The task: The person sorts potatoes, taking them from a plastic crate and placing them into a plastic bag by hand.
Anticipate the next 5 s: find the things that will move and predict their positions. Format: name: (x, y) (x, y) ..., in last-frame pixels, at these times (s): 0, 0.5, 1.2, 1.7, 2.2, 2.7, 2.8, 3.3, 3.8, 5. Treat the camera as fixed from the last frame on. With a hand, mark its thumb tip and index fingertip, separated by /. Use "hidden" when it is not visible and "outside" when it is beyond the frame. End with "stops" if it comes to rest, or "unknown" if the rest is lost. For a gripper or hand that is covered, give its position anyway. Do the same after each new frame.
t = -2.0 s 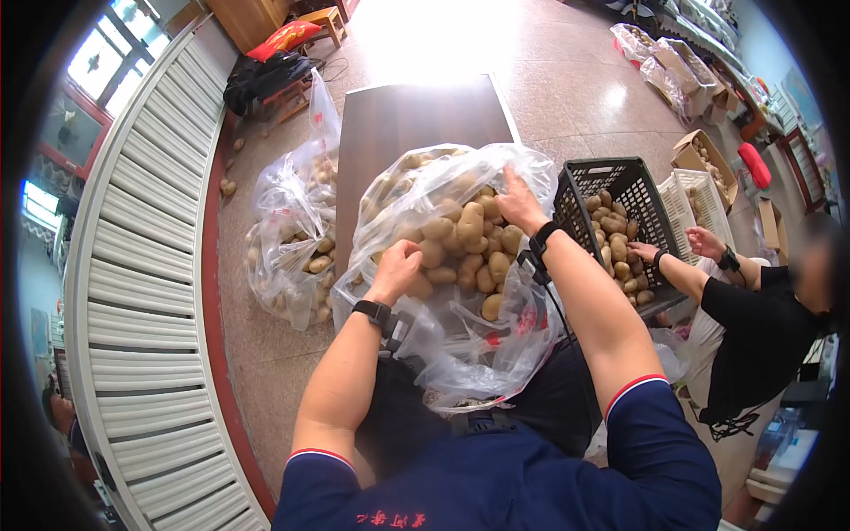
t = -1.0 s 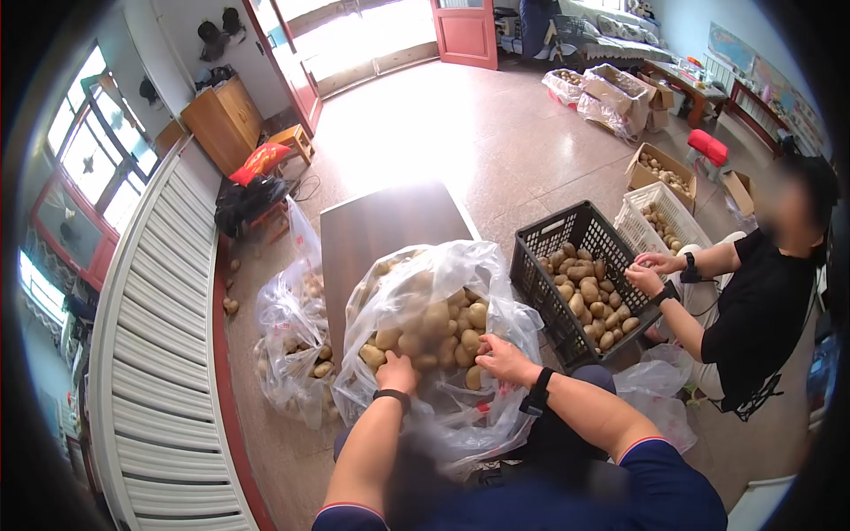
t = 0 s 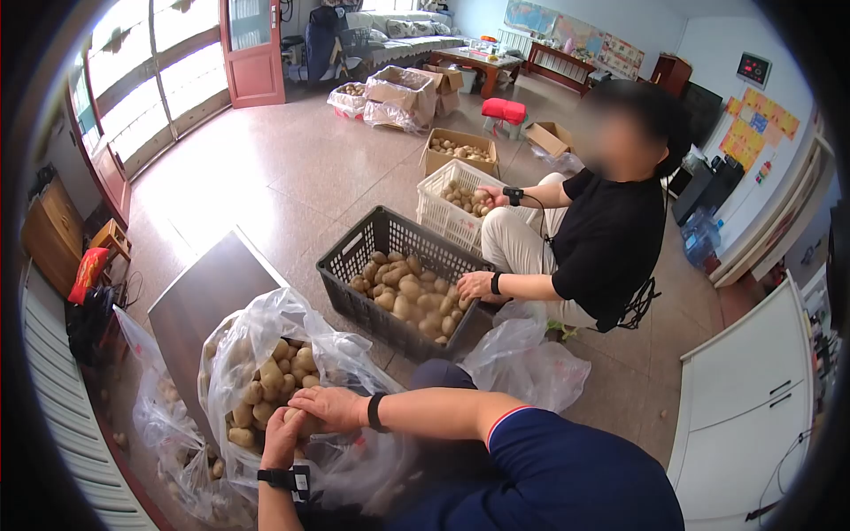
brown potato: (300, 413) (305, 411) (322, 333) (350, 297) (385, 300) (409, 304) (410, 304) hidden hidden hidden
brown potato: hidden hidden (290, 431) (290, 431) (292, 434) (287, 423) (285, 422) (275, 424) (290, 420) (402, 300)
left hand: (301, 413)/(300, 414) (290, 407)/(298, 405) (295, 448)/(284, 444) (300, 454)/(290, 448) (303, 446)/(290, 437) (296, 428)/(290, 420) (294, 427)/(289, 419) (289, 422)/(283, 417) (304, 416)/(302, 409) (272, 419)/(255, 411)
right hand: (317, 427)/(292, 405) (317, 426)/(294, 402) (317, 341)/(316, 338) (345, 296)/(345, 300) (384, 291)/(380, 300) (405, 298)/(403, 299) (406, 301)/(403, 300) (360, 310)/(365, 301) (304, 430)/(289, 405) (396, 303)/(392, 302)

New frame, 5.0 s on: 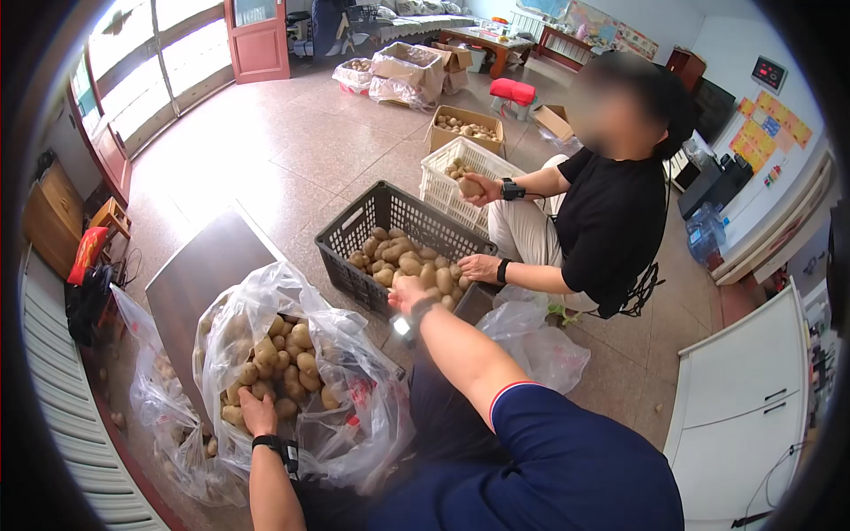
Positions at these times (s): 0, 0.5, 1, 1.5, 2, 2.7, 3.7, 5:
brown potato: hidden (269, 401) (267, 400) (274, 390) (296, 387) (343, 288) hidden hidden
left hand: (266, 397)/(249, 389) (274, 407)/(258, 400) (275, 405)/(258, 399) (282, 391)/(272, 387) (302, 385)/(302, 378) (271, 388)/(274, 387) (265, 409)/(258, 403) (275, 399)/(268, 390)
right hand: (396, 280)/(392, 279) (400, 281)/(394, 283) (398, 276)/(396, 282) (319, 328)/(318, 305) (314, 408)/(290, 383) (335, 296)/(338, 285) (383, 279)/(384, 280) (342, 300)/(349, 291)

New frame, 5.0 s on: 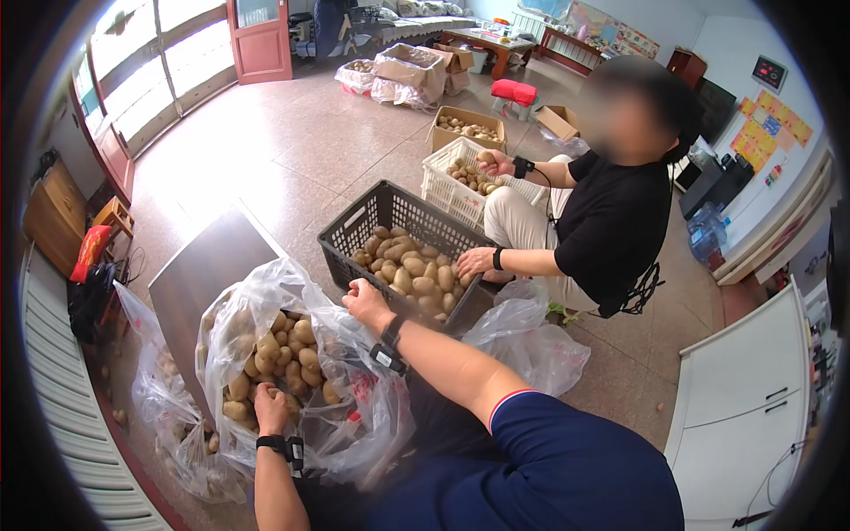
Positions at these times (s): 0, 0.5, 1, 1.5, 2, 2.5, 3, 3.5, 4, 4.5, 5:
brown potato: (271, 393) (285, 388) (304, 384) (307, 354) (382, 269) hidden hidden hidden hidden hidden hidden
brown potato: hidden hidden hidden hidden hidden hidden (291, 400) (291, 400) (282, 393) (295, 381) (304, 385)
left hand: (277, 394)/(270, 385) (279, 384)/(281, 376) (292, 379)/(297, 369) (285, 378)/(290, 373) (274, 392)/(271, 392) (282, 401)/(266, 401) (297, 403)/(283, 405) (301, 405)/(282, 404) (291, 393)/(282, 398) (299, 380)/(299, 387) (313, 383)/(316, 381)
right hand: (344, 296)/(351, 287) (324, 322)/(322, 307) (316, 394)/(297, 376) (311, 370)/(299, 351) (372, 271)/(373, 271) (396, 265)/(391, 273) (404, 269)/(398, 273) (394, 265)/(389, 270) (368, 270)/(367, 277) (318, 334)/(316, 321) (324, 399)/(301, 387)

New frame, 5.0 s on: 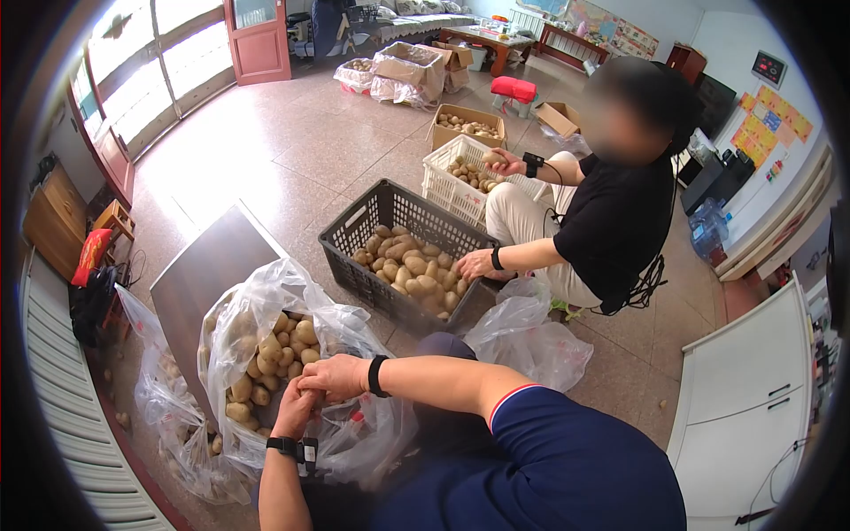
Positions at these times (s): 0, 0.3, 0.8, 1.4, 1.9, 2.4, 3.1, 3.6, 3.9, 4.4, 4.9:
brown potato: (307, 386) (309, 385) (315, 385) (308, 360) (345, 280) (392, 268) hidden hidden hidden hidden hidden
brown potato: hidden hidden hidden hidden hidden hidden hidden (234, 415) (225, 408) (241, 392) (243, 390)
left hand: (316, 385)/(319, 383) (314, 385)/(314, 376) (304, 380)/(315, 381) (289, 374)/(305, 380) unknown
right hand: (327, 400)/(303, 389) (324, 402)/(309, 384) (320, 398)/(315, 381) (313, 372)/(318, 357) (335, 283)/(342, 290) (389, 257)/(383, 274) (407, 269)/(400, 274) (399, 262)/(395, 272) (376, 268)/(377, 275) (364, 279)/(365, 283) (360, 282)/(361, 286)

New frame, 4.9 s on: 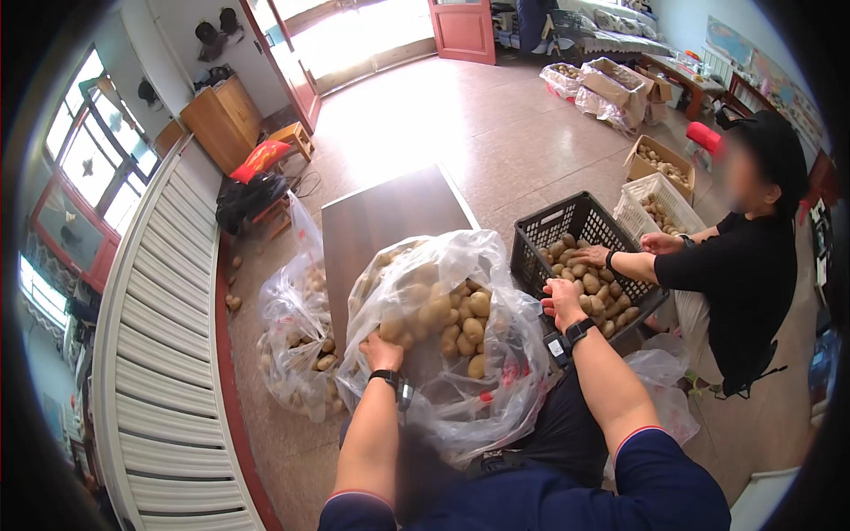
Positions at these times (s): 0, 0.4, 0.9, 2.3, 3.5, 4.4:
brown potato: (390, 329) (391, 328) (419, 331) (483, 311) (577, 281) hidden
left hand: (394, 347)/(377, 335) (397, 340)/(373, 335) (432, 330)/(416, 321) (452, 333)/(458, 336) (453, 359)/(448, 339) (452, 362)/(447, 341)
right hand: (550, 278)/(548, 282) (547, 279)/(546, 283) (509, 298)/(511, 289) (483, 325)/(484, 310) (566, 276)/(565, 281) (541, 280)/(542, 284)

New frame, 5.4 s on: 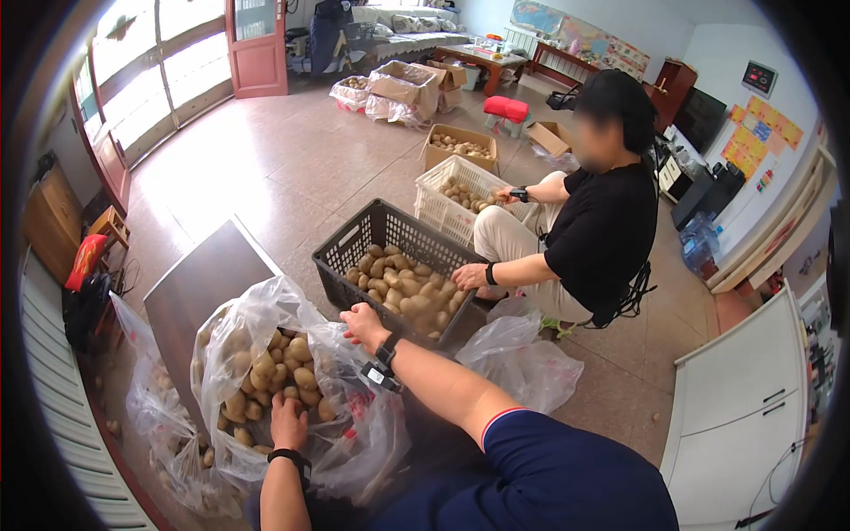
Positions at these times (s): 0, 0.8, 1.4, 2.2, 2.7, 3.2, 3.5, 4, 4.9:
brown potato: hidden hidden (287, 398) (301, 389) (304, 349) (321, 322) (336, 312) (385, 297) hidden
left hand: (305, 416)/(298, 408) (309, 417)/(290, 406) (292, 393)/(291, 392) (289, 390)/(298, 387) (291, 392)/(298, 389) (291, 392)/(298, 391) (279, 393)/(286, 389) (272, 396)/(278, 395) (244, 421)/(242, 425)
right hand: (341, 313)/(350, 309) (336, 320)/(345, 314) (307, 385)/(297, 367) (308, 402)/(300, 381) (303, 352)/(308, 350) (320, 313)/(320, 331) (335, 302)/(336, 321) (381, 280)/(378, 295) (379, 291)/(380, 298)

